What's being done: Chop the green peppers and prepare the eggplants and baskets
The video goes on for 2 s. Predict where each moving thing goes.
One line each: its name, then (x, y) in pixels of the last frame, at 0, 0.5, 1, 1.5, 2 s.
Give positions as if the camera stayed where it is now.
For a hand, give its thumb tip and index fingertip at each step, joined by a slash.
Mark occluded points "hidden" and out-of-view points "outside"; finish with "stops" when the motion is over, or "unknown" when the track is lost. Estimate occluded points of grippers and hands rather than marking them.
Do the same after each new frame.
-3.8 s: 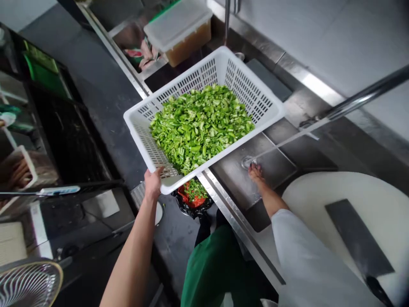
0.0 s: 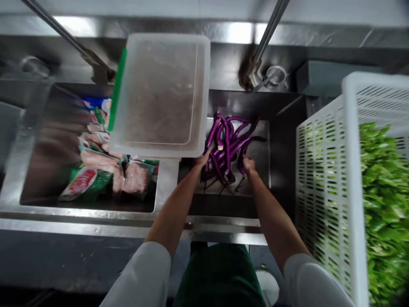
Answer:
bunch of long purple eggplants: (228, 149) (228, 147) (230, 146) (258, 147) hidden
left hand: (212, 149)/(203, 149) (220, 145)/(220, 152) unknown
right hand: (243, 154)/(242, 160) (232, 143)/(228, 151) (231, 144)/(228, 146) (260, 159)/(259, 153) unknown

